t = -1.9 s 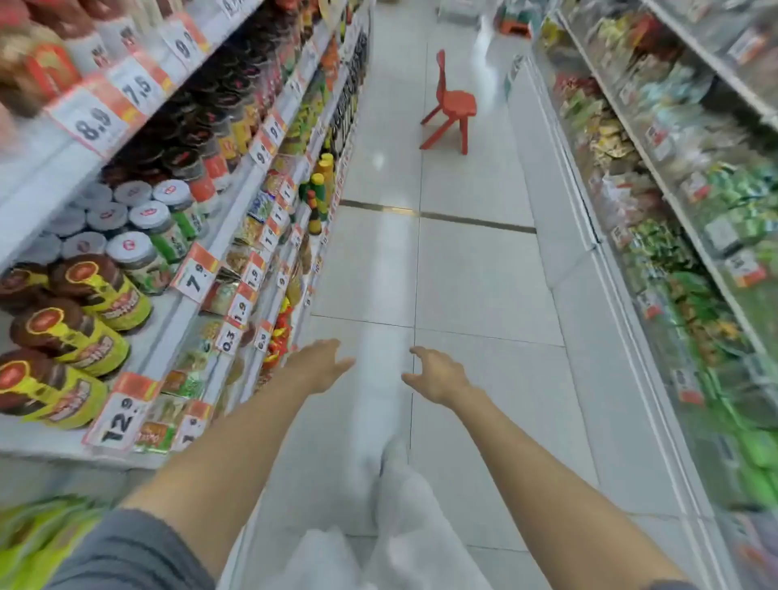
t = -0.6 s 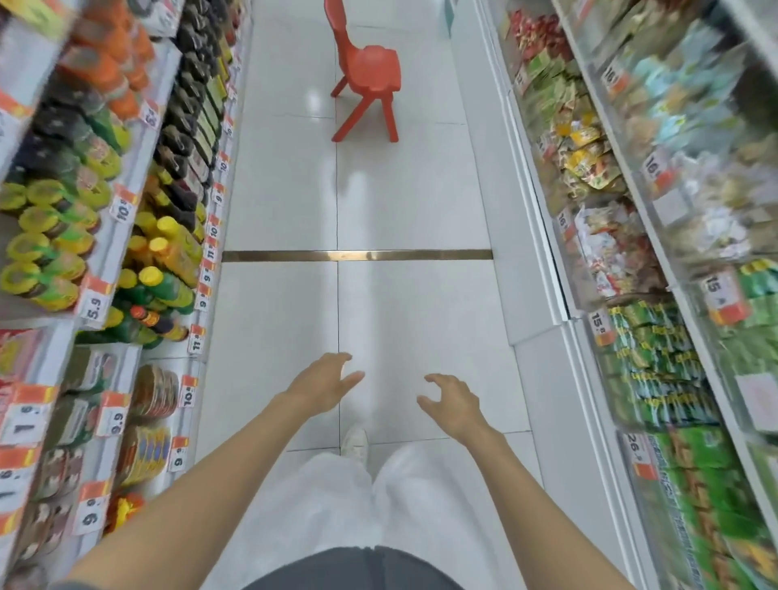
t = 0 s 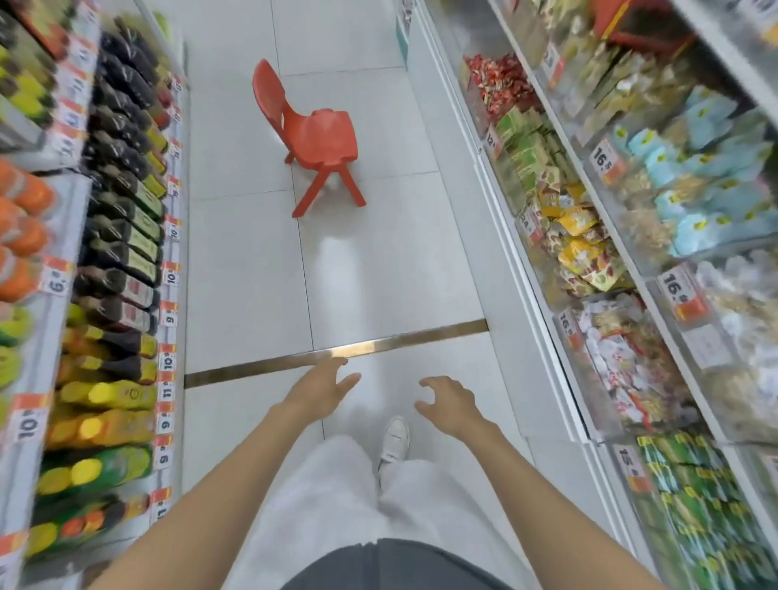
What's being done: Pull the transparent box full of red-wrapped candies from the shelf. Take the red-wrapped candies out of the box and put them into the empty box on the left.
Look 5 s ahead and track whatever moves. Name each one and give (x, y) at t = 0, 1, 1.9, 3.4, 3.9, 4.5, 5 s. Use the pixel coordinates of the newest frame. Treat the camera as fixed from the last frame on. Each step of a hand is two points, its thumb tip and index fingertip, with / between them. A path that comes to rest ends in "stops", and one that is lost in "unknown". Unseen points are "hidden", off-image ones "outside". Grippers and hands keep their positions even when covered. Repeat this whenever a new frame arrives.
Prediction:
transparent box of red-wrapped candies: (496, 89) (496, 89) (496, 89) (485, 79) (469, 85) stops
left hand: (359, 375)/(347, 364) (367, 87)/(361, 94) (451, 9)/(456, 18) (462, 71)/(459, 63) (439, 82)/(438, 72) (485, 69)/(502, 58) (488, 70)/(491, 64)
right hand: (416, 402)/(422, 382) (405, 114)/(411, 116) (462, 36)/(471, 45) (473, 90)/(475, 95) (447, 100)/(447, 105) (487, 77)/(496, 81) (502, 78)/(510, 81)

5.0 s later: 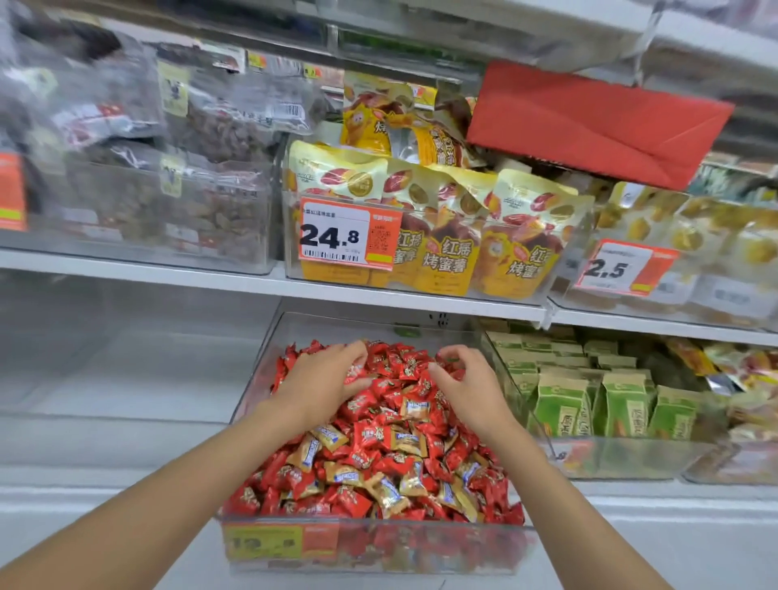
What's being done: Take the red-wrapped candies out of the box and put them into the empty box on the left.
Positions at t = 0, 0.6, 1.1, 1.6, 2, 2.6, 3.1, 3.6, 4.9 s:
handful of red-wrapped candies: (356, 369) (328, 390) (370, 398) (362, 390) (326, 381) (121, 355) (96, 382) hidden hidden
handful of red-wrapped candies: hidden hidden (465, 392) (456, 392) (424, 377) (258, 350) (164, 377) hidden hidden
left hand: (374, 380)/(360, 365) (351, 397)/(345, 387) (392, 405)/(389, 380) (375, 400)/(371, 382) (336, 389)/(338, 378) (137, 355)/(128, 360) (119, 375)/(107, 332) (361, 415)/(361, 369) (344, 371)/(338, 368)
right hand: (428, 362)/(434, 352) (398, 404)/(413, 404) (449, 388)/(441, 368) (439, 393)/(434, 368) (406, 378)/(403, 365) (235, 353)/(226, 351) (170, 362)/(187, 326) (419, 394)/(414, 380) (381, 400)/(386, 382)

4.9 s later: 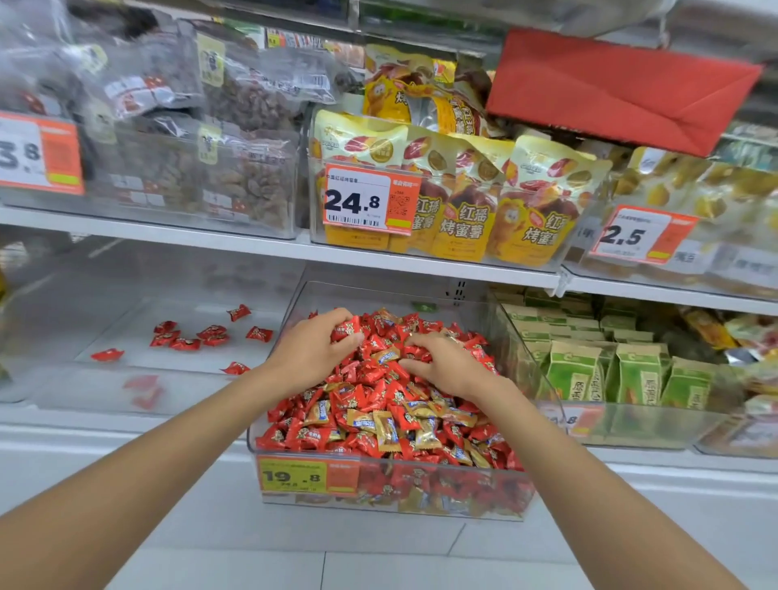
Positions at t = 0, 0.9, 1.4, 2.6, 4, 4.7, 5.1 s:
handful of red-wrapped candies: (346, 330) (351, 324) (353, 347) (361, 351) (134, 340) hidden hidden
handful of red-wrapped candies: (417, 353) (438, 342) (440, 334) (454, 357) (216, 326) hidden hidden
left hand: (363, 331)/(357, 329) (364, 324)/(355, 335) (369, 349)/(376, 353) (384, 364)/(383, 334) (156, 344)/(160, 292) (311, 336)/(319, 313) (382, 403)/(378, 370)
right hand: (397, 362)/(402, 347) (417, 340)/(416, 334) (426, 342)/(419, 323) (444, 368)/(439, 356) (198, 347)/(211, 290) (403, 351)/(397, 330) (448, 359)/(436, 340)

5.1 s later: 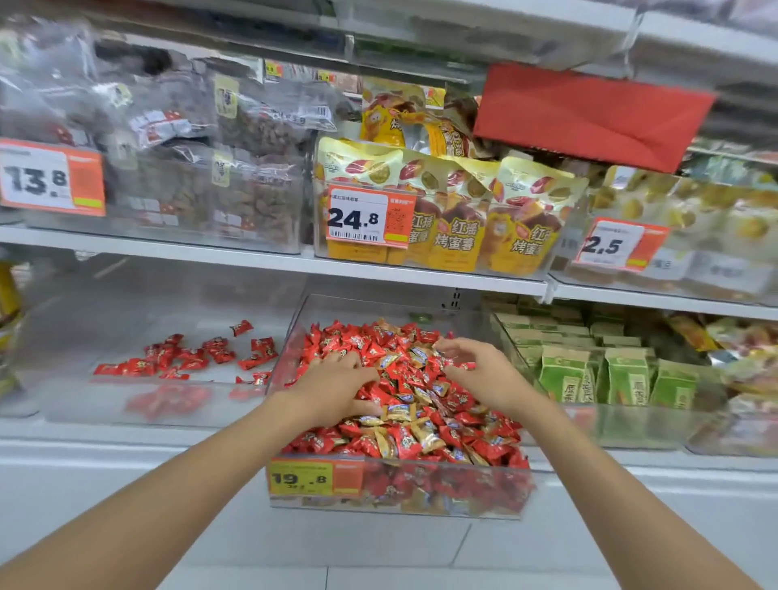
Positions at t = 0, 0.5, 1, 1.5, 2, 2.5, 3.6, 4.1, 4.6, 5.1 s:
handful of red-wrapped candies: hidden (364, 365) (364, 356) (362, 352) (356, 351) (375, 360) (343, 352) (322, 337) (173, 314) hidden
handful of red-wrapped candies: hidden (466, 377) (465, 381) (472, 364) (441, 386) (470, 350) (429, 356) (429, 357) (238, 293) (227, 343)
left hand: (384, 408)/(379, 378) (378, 379)/(378, 349) (379, 361)/(378, 332) (374, 360)/(383, 336) (368, 357)/(379, 348) (403, 375)/(399, 364) (366, 359)/(357, 343) (347, 340)/(335, 327) (175, 314)/(156, 325) (174, 339)/(181, 322)
right hand: (445, 364)/(433, 347) (440, 392)/(437, 367) (443, 388)/(445, 370) (457, 364)/(449, 360) (420, 402)/(419, 370) (456, 342)/(447, 348) (412, 363)/(413, 361) (401, 357)/(413, 361) (209, 302)/(229, 301) (248, 324)/(251, 313)

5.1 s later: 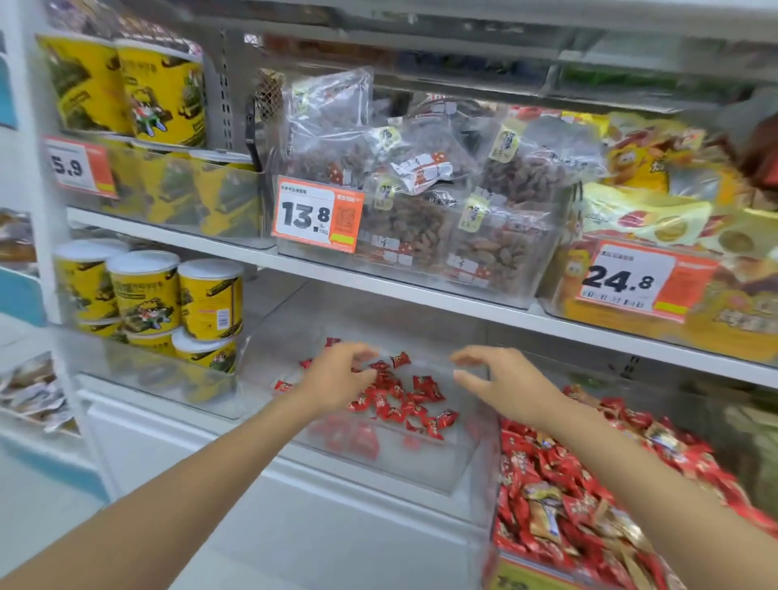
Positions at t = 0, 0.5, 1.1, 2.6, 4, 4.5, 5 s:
handful of red-wrapped candies: hidden hidden (574, 443) (599, 437) (588, 431) (615, 479) (595, 427)
handful of red-wrapped candies: hidden hidden (717, 481) (733, 454) (690, 456) (751, 475) (718, 458)
left hand: (373, 374)/(377, 356) (617, 464)/(608, 432) (590, 455)/(604, 455) (613, 442)/(626, 442) (613, 449)/(615, 437) (631, 504)/(625, 485) (620, 446)/(616, 428)
right hand: (453, 374)/(449, 359) (669, 477)/(656, 474) (706, 478)/(680, 470) (713, 443)/(695, 444) (662, 454)/(663, 466) (717, 465)/(712, 474) (688, 450)/(684, 457)

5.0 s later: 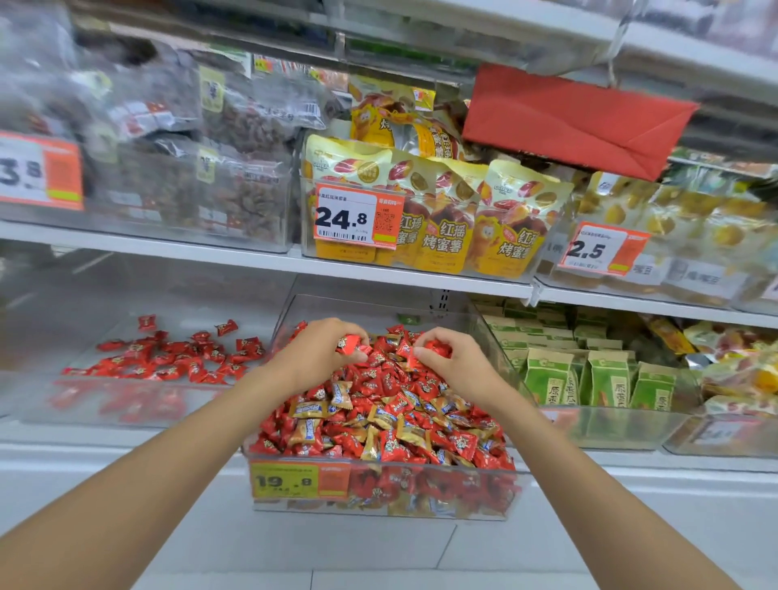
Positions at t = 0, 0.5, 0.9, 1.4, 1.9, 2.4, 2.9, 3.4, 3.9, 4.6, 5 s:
handful of red-wrapped candies: (353, 347) (169, 314) (140, 335) hidden hidden hidden hidden hidden hidden hidden hidden
handful of red-wrapped candies: (432, 350) (281, 315) (224, 343) hidden hidden hidden hidden hidden hidden hidden hidden
handful of red-wrapped candies: hidden hidden hidden hidden (345, 360) (336, 349) (333, 337) (350, 364) (353, 384) (343, 349) (329, 328)
handful of red-wrapped candies: hidden hidden hidden hidden hidden (416, 356) (382, 374) (447, 369) (421, 390) (443, 358) (423, 350)
left hand: (369, 357)/(370, 344) (189, 321)/(183, 319) (158, 343)/(154, 309) (345, 361)/(349, 342) (365, 380)/(350, 353) (359, 355)/(359, 346) (343, 335)/(344, 334) (359, 372)/(363, 365) (361, 408)/(366, 375) (361, 352)/(358, 353) (349, 331)/(344, 334)
right hand: (414, 349)/(412, 355) (260, 320)/(258, 322) (212, 325)/(223, 306) (404, 364)/(395, 359) (436, 376)/(427, 372) (404, 360)/(394, 355) (363, 384)/(368, 386) (434, 372)/(420, 366) (400, 402)/(409, 399) (426, 354)/(426, 359) (406, 347)/(405, 344)

